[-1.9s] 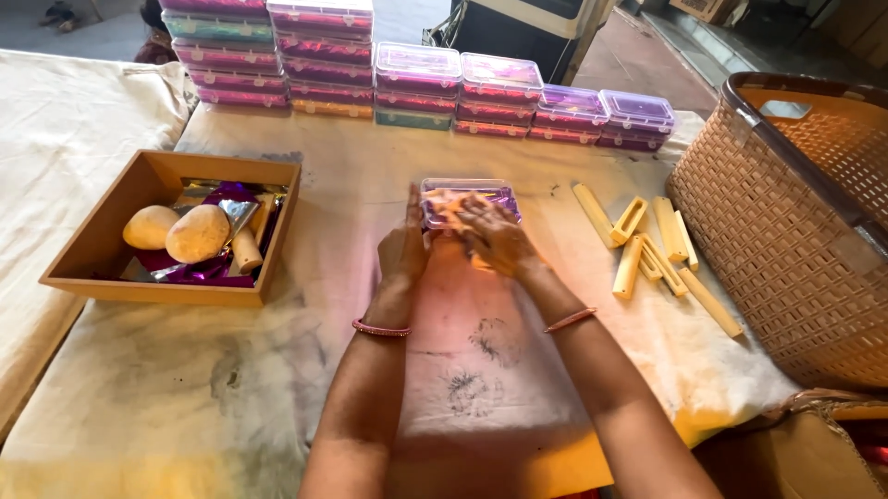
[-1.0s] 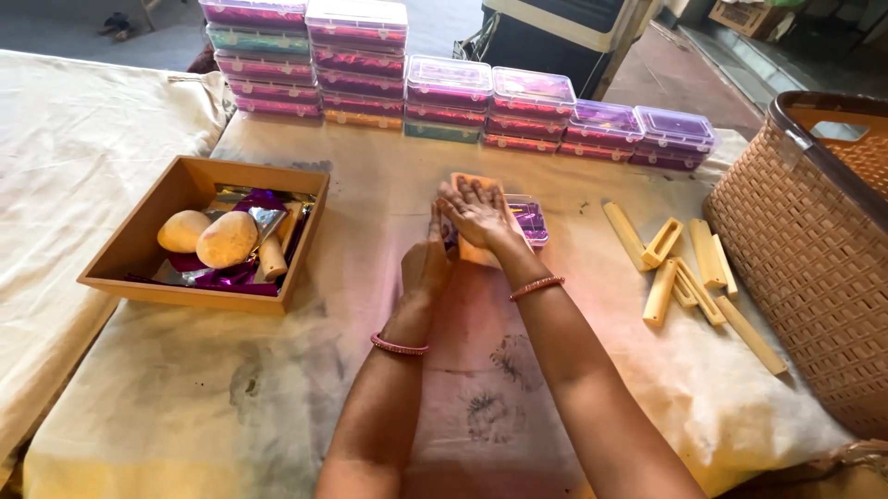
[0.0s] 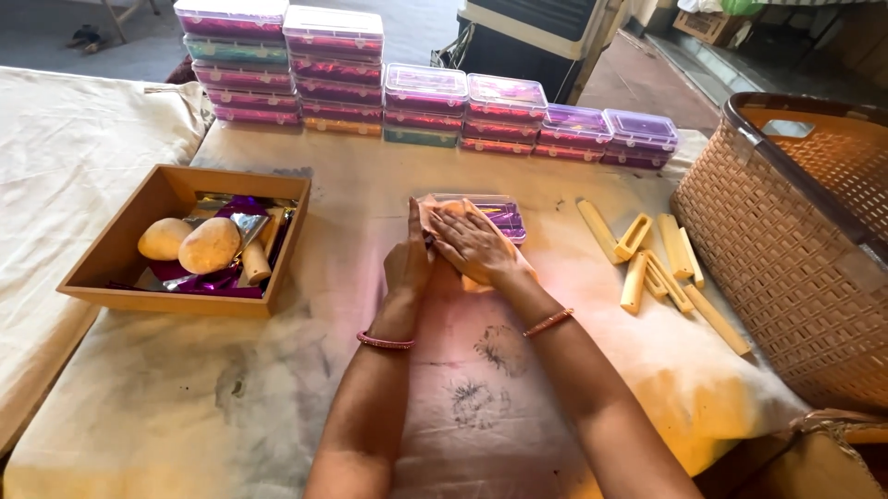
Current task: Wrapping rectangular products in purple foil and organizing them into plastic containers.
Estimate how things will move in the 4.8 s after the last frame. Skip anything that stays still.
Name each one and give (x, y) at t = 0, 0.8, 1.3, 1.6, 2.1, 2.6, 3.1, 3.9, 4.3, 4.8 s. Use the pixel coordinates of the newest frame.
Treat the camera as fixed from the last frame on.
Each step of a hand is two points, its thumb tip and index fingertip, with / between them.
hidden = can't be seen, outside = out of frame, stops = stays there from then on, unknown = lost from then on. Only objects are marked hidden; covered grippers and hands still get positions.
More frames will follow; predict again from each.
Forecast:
peach wiping cloth: (465, 236) (478, 239) (494, 213) (515, 210) (508, 222) (528, 244) (500, 213) (493, 195) (447, 211) (452, 219)
left hand: (434, 245)/(404, 199) (443, 241)/(413, 197) (445, 239)/(429, 207) (445, 235)/(435, 213) (443, 233)/(434, 217) (444, 232)/(430, 212) (475, 251)/(466, 226) (439, 227)/(434, 211) (445, 236)/(433, 226) (456, 245)/(415, 200)
right hand: (446, 250)/(433, 224) (449, 230)/(441, 208) (436, 193)/(440, 186) (468, 182)/(480, 184) (502, 205)/(509, 190) (506, 208)/(523, 209) (510, 197)/(504, 194) (508, 215)/(500, 194) (449, 233)/(447, 220) (456, 229)/(461, 221)

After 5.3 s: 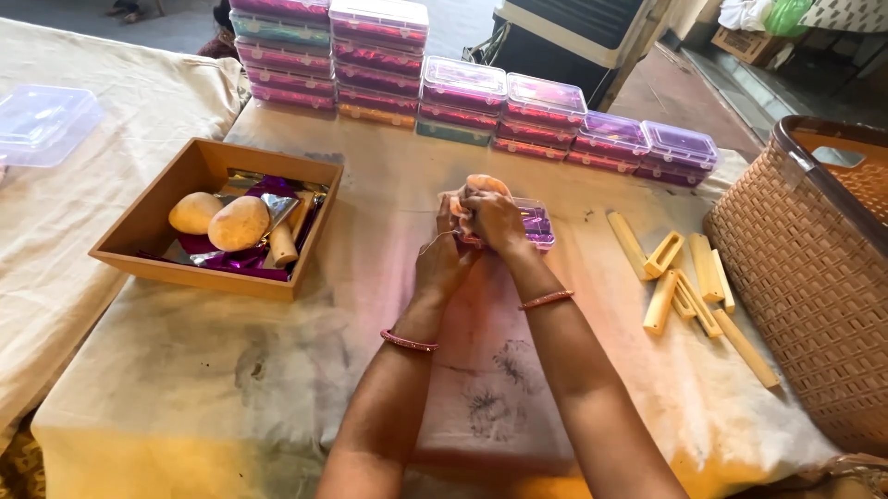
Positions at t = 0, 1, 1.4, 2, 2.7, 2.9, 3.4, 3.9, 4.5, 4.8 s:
peach wiping cloth: (480, 198) (491, 197) (551, 211) (514, 233) (499, 209) (522, 226) (500, 220) (531, 201) (561, 225) (561, 221)
left hand: (486, 249)/(436, 195) (487, 253)/(473, 228) (485, 253)/(471, 226) (485, 254)/(467, 226) (483, 253)/(439, 197) (484, 253)/(440, 196) (476, 249)/(442, 198) (482, 254)/(440, 199) (490, 263)/(469, 221) (471, 224)/(437, 206)
right hand: (464, 217)/(463, 203) (467, 213)/(462, 201) (522, 220)/(529, 214) (509, 238)/(512, 227) (478, 224)/(467, 212) (514, 248)/(502, 237) (474, 243)/(466, 230) (494, 206)/(499, 195) (546, 230)/(559, 223) (558, 228)/(562, 221)

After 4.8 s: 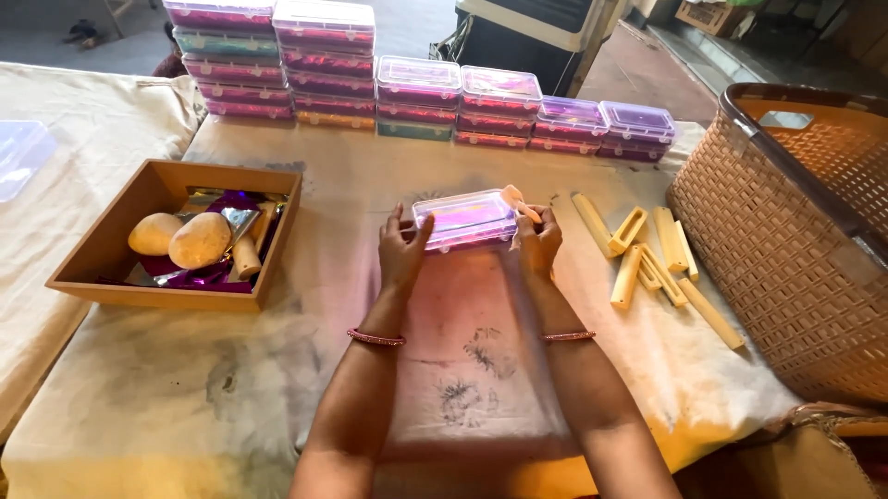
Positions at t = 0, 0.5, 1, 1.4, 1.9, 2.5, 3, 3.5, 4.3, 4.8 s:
clear plastic box with purple foil packs: (465, 220) (456, 216) (454, 208) (424, 190) (467, 231) (451, 201) (470, 222) (456, 219) (404, 204) (461, 232)
peach wiping cloth: (520, 208) (513, 212) (492, 202) (442, 240) (519, 203) (466, 234) (531, 213) (501, 218) (439, 273) (471, 235)
left hand: (432, 219)/(399, 205) (424, 230)/(386, 208) (426, 223)/(451, 228) (427, 230)/(452, 231) (451, 252)/(469, 253) (418, 219)/(435, 217) (440, 231)/(444, 213) (423, 224)/(436, 221) (366, 217)/(357, 212) (418, 225)/(422, 218)
right hand: (518, 215)/(522, 209) (512, 216)/(516, 206) (475, 231)/(489, 198) (427, 291)/(419, 263) (443, 280)/(462, 223) (441, 282)/(453, 234) (535, 247)/(537, 200) (513, 256)/(507, 201) (474, 232)/(442, 230) (452, 244)/(453, 219)

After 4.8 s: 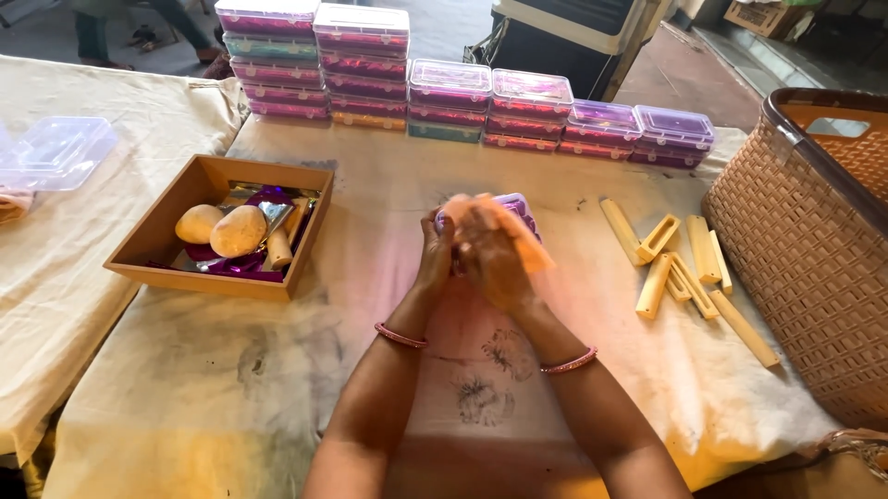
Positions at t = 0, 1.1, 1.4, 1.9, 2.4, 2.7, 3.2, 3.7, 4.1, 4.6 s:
peach wiping cloth: (497, 229) (513, 224) (540, 226) (495, 265) (503, 234) (509, 220) (522, 229) (516, 266) (543, 223) (536, 227)
left hand: (446, 218)/(450, 211) (486, 244)/(462, 216) (483, 236)/(464, 211) (445, 216)/(448, 214) (451, 219)/(454, 215) (496, 249)/(466, 213) (484, 236)/(467, 214) (466, 225)/(447, 210) (459, 221)/(450, 205) (449, 215)/(456, 214)
right hand: (478, 237)/(480, 212) (494, 236)/(496, 205) (495, 233)/(524, 199) (487, 266)/(482, 262) (491, 248)/(485, 237) (488, 245)/(488, 207) (498, 237)/(506, 202) (504, 259)/(498, 256) (510, 225)/(525, 198) (468, 252)/(481, 209)

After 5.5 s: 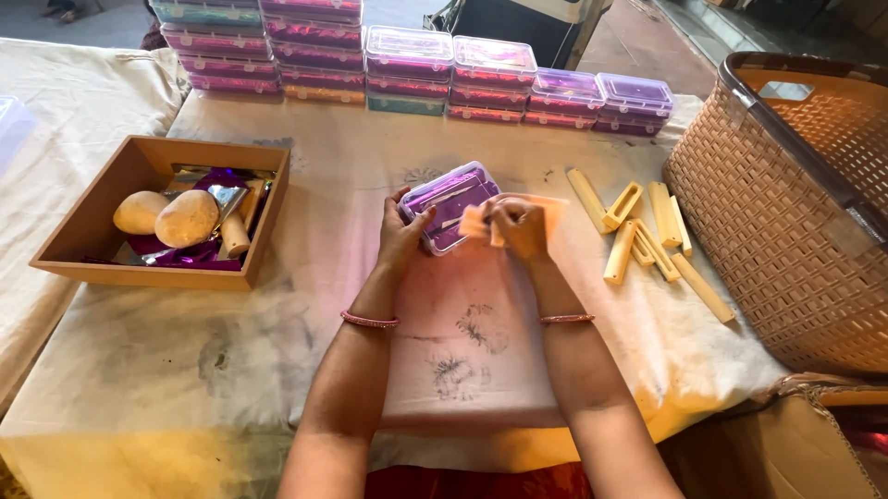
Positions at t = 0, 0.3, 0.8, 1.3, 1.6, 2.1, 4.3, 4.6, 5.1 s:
clear plastic box with purple foil packs: (450, 207) (451, 208) (439, 198) (582, 104) (609, 78) (586, 78) (583, 70) stops
peach wiping cloth: (511, 219) (572, 234) (559, 228) stops
yellow slotted rectangular piece: (619, 252) (619, 252) (619, 252) (619, 252) (619, 252) (619, 252) (619, 252) (596, 223) (553, 168)
yellow slotted rectangular piece: (656, 251) (656, 251) (656, 251) hidden hidden hidden (670, 223) (630, 239) (543, 157)
left hand: (431, 207)/(410, 188) (421, 207)/(406, 189) (399, 203)/(392, 197) (499, 261)/(475, 253) (505, 268)/(482, 255) (515, 275)/(492, 257) unknown
right hand: (488, 214)/(483, 225) (514, 201)/(529, 184) (445, 238)/(444, 214) (564, 137)/(592, 104) (608, 93)/(607, 72) (579, 97)/(581, 82) (666, 235)/(680, 220) (617, 251)/(654, 227) (548, 194)/(565, 169)

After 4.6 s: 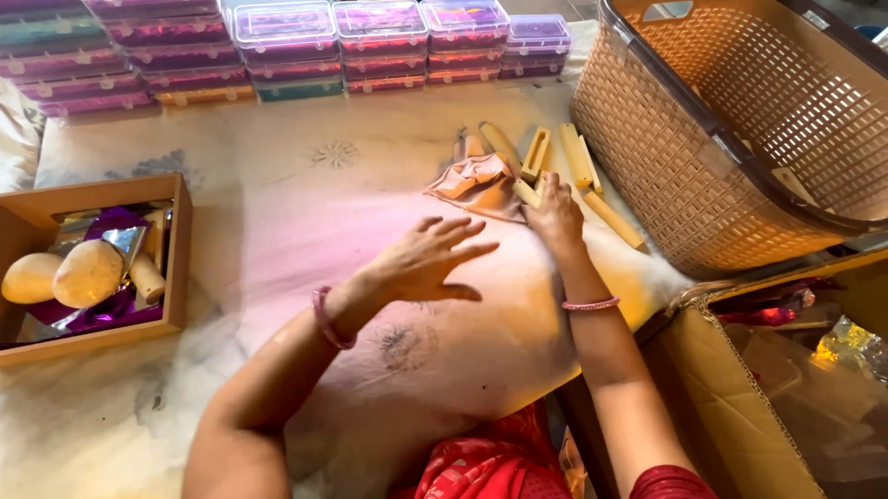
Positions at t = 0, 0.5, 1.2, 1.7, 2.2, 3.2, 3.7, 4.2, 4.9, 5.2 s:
peach wiping cloth: (476, 184) (476, 184) (483, 206) (368, 230) (421, 201) (366, 210) (402, 211) (392, 217) (412, 215) (381, 222)
yellow slotted rectangular piece: (496, 192) (441, 147) (374, 247) (371, 243) (369, 238) (368, 236) (368, 235) (361, 224) (357, 231) hidden
yellow slotted rectangular piece: (530, 195) (430, 135) (382, 213) (371, 212) (360, 210) (361, 216) (362, 218) (355, 218) (353, 219) hidden
left hand: (479, 308)/(494, 253) (478, 382)/(505, 344) (363, 249)/(360, 212) (349, 241)/(341, 220) (349, 250)/(341, 226) (346, 244)/(347, 233) (354, 241)/(347, 231) (351, 241)/(344, 231) (349, 236)/(344, 232) (349, 237)/(346, 224)
right hand: (521, 209)/(549, 180) (444, 170)/(454, 142) (439, 191)/(452, 157) (352, 236)/(342, 212) (392, 210)/(398, 196) (372, 222)/(361, 195) (391, 216)/(387, 200) (372, 226)/(367, 204) (379, 215)/(388, 203) (361, 232)/(361, 217)

